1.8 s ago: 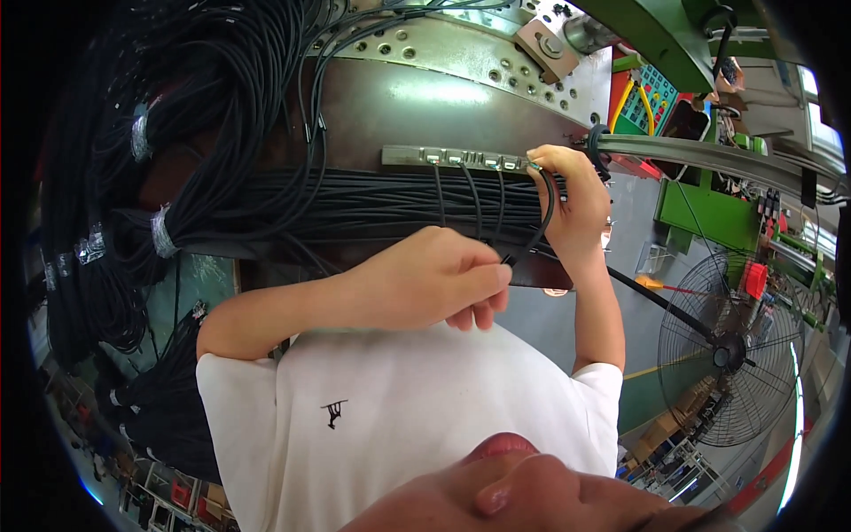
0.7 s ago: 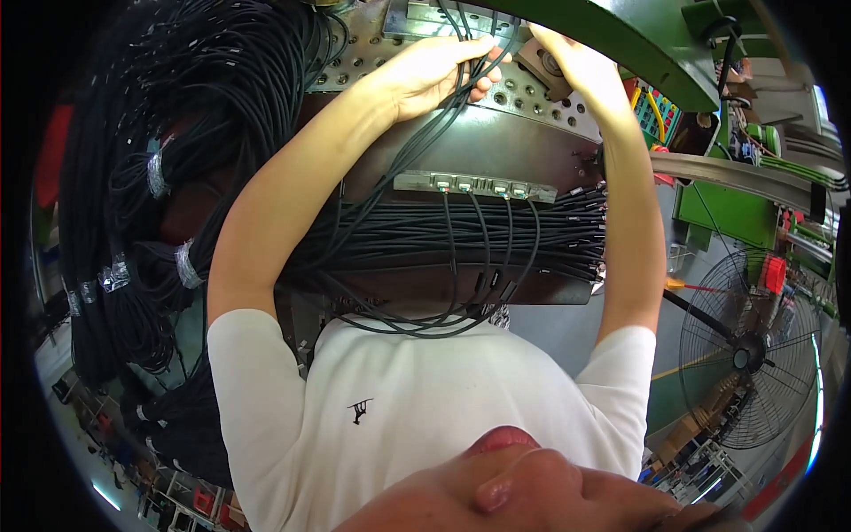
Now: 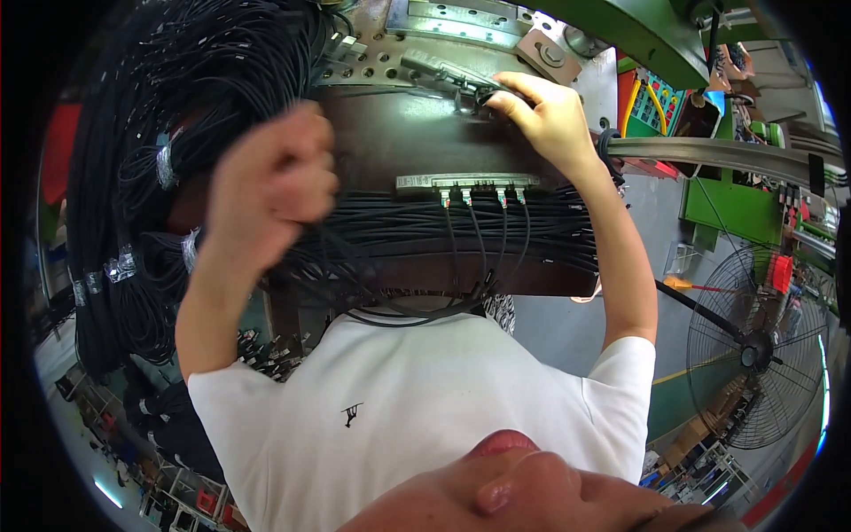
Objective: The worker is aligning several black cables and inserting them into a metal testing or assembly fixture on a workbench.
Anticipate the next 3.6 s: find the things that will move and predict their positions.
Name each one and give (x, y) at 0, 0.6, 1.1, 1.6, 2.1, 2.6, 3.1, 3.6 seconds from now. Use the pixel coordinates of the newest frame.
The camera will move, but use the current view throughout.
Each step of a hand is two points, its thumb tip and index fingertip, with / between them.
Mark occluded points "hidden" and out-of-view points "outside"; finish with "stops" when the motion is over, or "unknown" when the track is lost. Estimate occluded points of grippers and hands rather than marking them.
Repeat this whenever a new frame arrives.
metal fixture bar: (468, 182) (445, 142) (440, 19) (452, 24) (464, 30) (465, 21) (454, 37) (454, 37)
metal fixture bar: (463, 77) (459, 112) stops
bunch of black cables: (487, 259) (466, 228) (423, 97) (444, 97) (444, 94) (429, 121) stops
black plastic comb-shaped runner: (468, 100) (474, 155) stops
left hand: (292, 104)/(286, 143) (405, 208)/(365, 189) (456, 29)/(491, 61) (434, 9)/(428, 13) (423, 11)/(425, 1) (419, 23)/(415, 0) (319, 280)/(313, 259) (318, 267)/(312, 246)
right hand: (486, 98)/(492, 84) (491, 152)/(488, 129) (476, 25)/(476, 29) (512, 33)/(503, 17) (497, 31)/(514, 17) (504, 26)/(524, 11) (570, 274)/(581, 259) (538, 272)/(550, 255)

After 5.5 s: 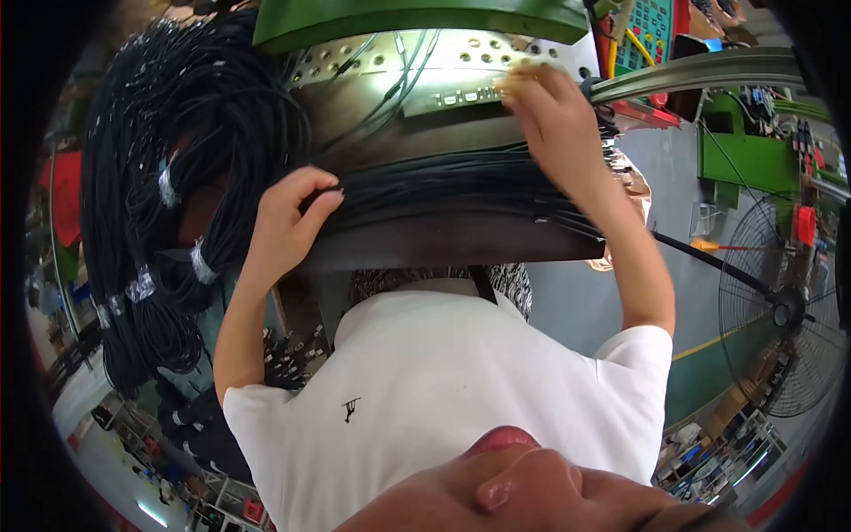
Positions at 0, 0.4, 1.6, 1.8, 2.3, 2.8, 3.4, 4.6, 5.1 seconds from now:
metal fixture bar: (472, 97) (502, 99) (502, 99) (484, 98) (481, 137) (482, 137) (484, 135) (474, 136) (480, 140)
bunch of black cables: hidden (357, 193) (479, 206) (440, 189) (429, 201) (394, 197) (439, 195) (468, 211) (495, 211)
left hand: (336, 195)/(332, 181) (363, 202)/(357, 181) (484, 215)/(499, 216) (458, 195)/(481, 201) (455, 189)/(469, 202) (414, 182)/(439, 174) (439, 164)/(467, 175) (484, 175)/(512, 215) (510, 184)/(509, 232)
right hand: (511, 101)/(508, 92) (529, 254)/(529, 240) (525, 150)/(471, 179) (480, 116)/(479, 87) (477, 182)/(465, 163) (490, 137)/(490, 128) (484, 147)/(475, 139) (504, 157)/(492, 140) (533, 144)/(522, 130)

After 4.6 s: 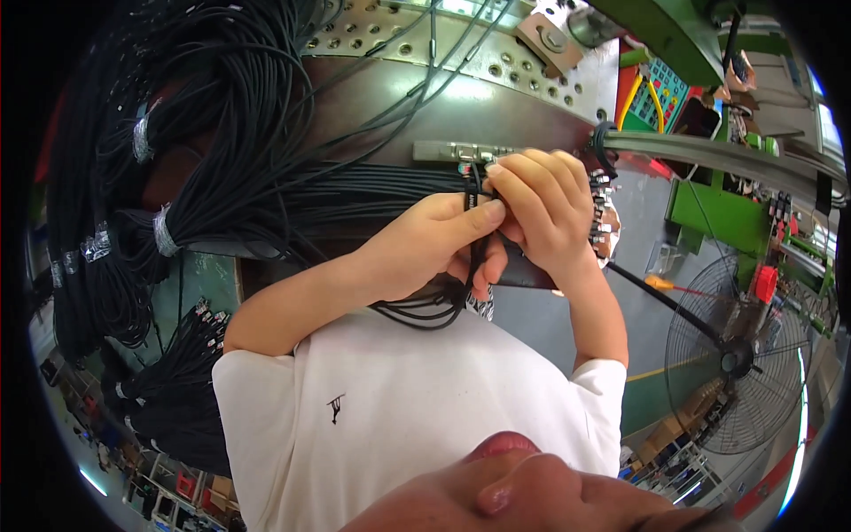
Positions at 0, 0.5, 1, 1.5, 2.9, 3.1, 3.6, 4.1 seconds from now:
metal fixture bar: (484, 154) (482, 157) (481, 155) (489, 150) (493, 154) (470, 140) (502, 20) (475, 23)
bunch of black cables: (419, 90) (419, 90) (419, 90) (468, 61) (256, 110) hidden hidden hidden
bunch of black cables: (475, 239) (497, 240) (515, 237) (494, 237) (494, 237) (476, 219) (441, 56) (457, 83)
left hand: (492, 201)/(508, 243) (512, 212)/(500, 258) (487, 222)/(478, 213) (480, 8)/(493, 32) (228, 102)/(261, 142) (466, 193)/(479, 205) outside (416, 2)/outside
right hand: (508, 182)/(503, 164) (534, 170)/(529, 156) (547, 168)/(549, 160) (557, 176)/(550, 164) (512, 153)/(519, 125) (505, 143)/(503, 127) (519, 4)/outside (498, 17)/(506, 7)

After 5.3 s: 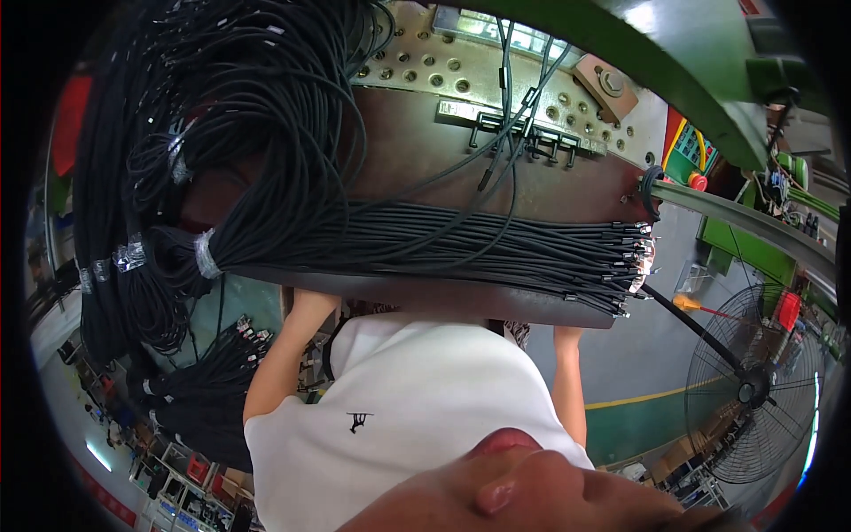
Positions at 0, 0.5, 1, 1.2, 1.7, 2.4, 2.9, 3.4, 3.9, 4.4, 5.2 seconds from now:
metal fixture bar: (521, 128) (521, 128) (521, 128) (521, 128) (521, 128) (549, 148) (558, 156) (558, 156) (543, 142) (512, 204) (512, 203)
bunch of black cables: hidden hidden hidden hidden hidden hidden (557, 231) (590, 272) (505, 241) (494, 264) (490, 266)
black plastic comb-shaped runner: (524, 138) (524, 138) (524, 138) (524, 138) (524, 138) (563, 149) hidden hidden hidden hidden hidden
left hand: (344, 265)/(341, 240) (345, 262)/(343, 237) (494, 375)/(510, 347) (369, 278)/(365, 263) (469, 361)/(488, 333) (393, 211)/(395, 186) (550, 253)/(518, 239) (591, 298)/(587, 303) (501, 255)/(516, 267) (489, 272)/(501, 278) (481, 264)/(504, 285)
right hand: (557, 296)/(577, 278) (566, 296)/(575, 283) (630, 235)/(638, 214) (660, 292)/(671, 282) (665, 260)/(678, 245) (588, 165)/(608, 154) (556, 321)/(576, 303) (626, 278)/(612, 272) (556, 165)/(569, 143) (536, 216)/(529, 202) (528, 224)/(514, 202)

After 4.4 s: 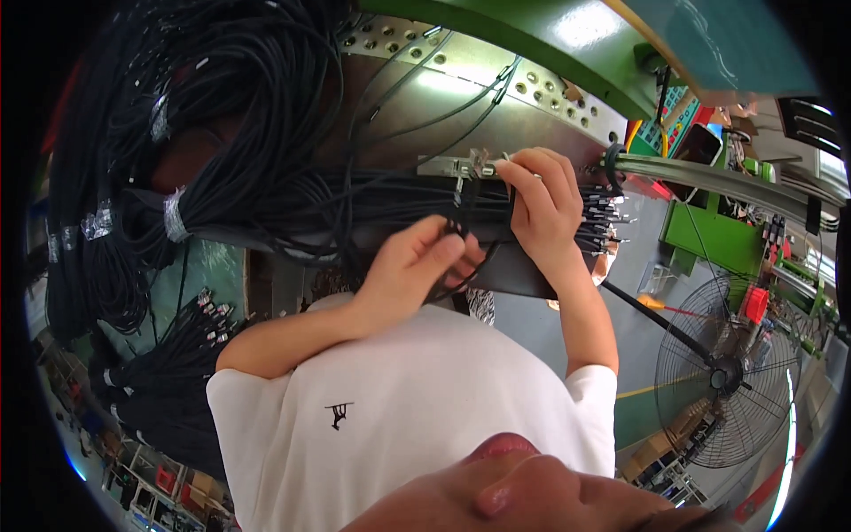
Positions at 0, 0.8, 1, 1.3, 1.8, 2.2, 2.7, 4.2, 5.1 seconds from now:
bunch of black cables: (439, 106) (439, 106) (439, 106) (439, 106) (439, 106) (439, 106) (439, 106) (493, 83) hidden
bunch of black cables: (463, 229) (453, 232) (459, 244) (462, 237) (473, 237) (478, 249) (499, 249) (502, 256) (502, 256)
left hand: (459, 232)/(469, 241) (451, 222)/(473, 247) (454, 221)/(472, 247) (449, 214)/(473, 248) unknown
right hand: (504, 183)/(498, 164) (496, 189)/(483, 164) (522, 173)/(521, 165) (494, 176)/(501, 172) (502, 177)/(503, 172) (529, 176)/(520, 167) (516, 187)/(527, 178) (581, 15)/(586, 19) (518, 193)/(537, 200)

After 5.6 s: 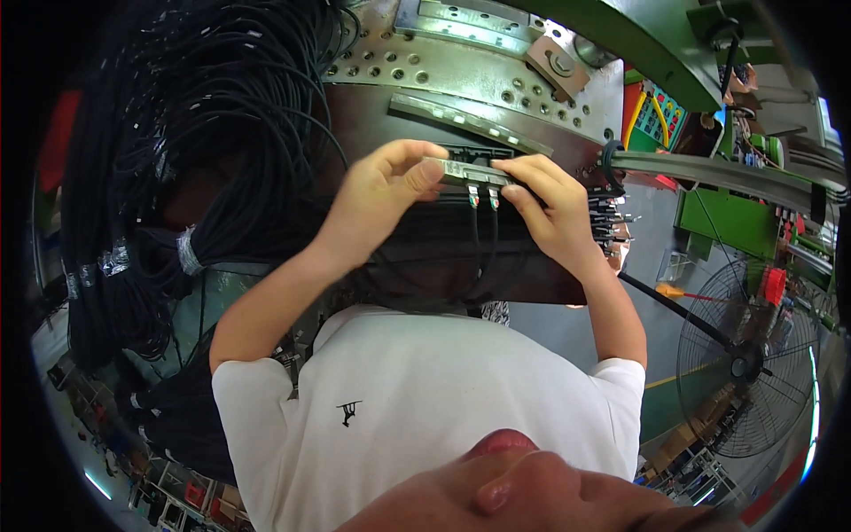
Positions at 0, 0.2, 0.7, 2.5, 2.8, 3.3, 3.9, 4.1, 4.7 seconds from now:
metal fixture bar: (487, 174) (471, 44) (494, 39) hidden (466, 30) (466, 30) hidden hidden hidden
bunch of black cables: (487, 259) (480, 156) (452, 80) (472, 110) (466, 107) stops
black plastic comb-shaped runner: (472, 154) (472, 154) (472, 154) (472, 154) (472, 154) (472, 154) (472, 154) (472, 154) (661, 234)
left hand: (452, 179)/(455, 167) (528, 174)/(535, 211) (476, 4)/(480, 22) (416, 16)/(411, 11) (359, 164)/(385, 117) (311, 271)/(310, 250) (313, 261)/(311, 241) (403, 334)/(407, 309) (330, 241)/(337, 220)
right hand: (504, 186)/(501, 161) (510, 76)/(506, 51) (534, 23)/(531, 15) (521, 36)/(531, 35) (623, 178)/(627, 157) (540, 282)/(557, 266) (539, 279)/(548, 267) (518, 292)/(520, 278) (671, 230)/(686, 220)

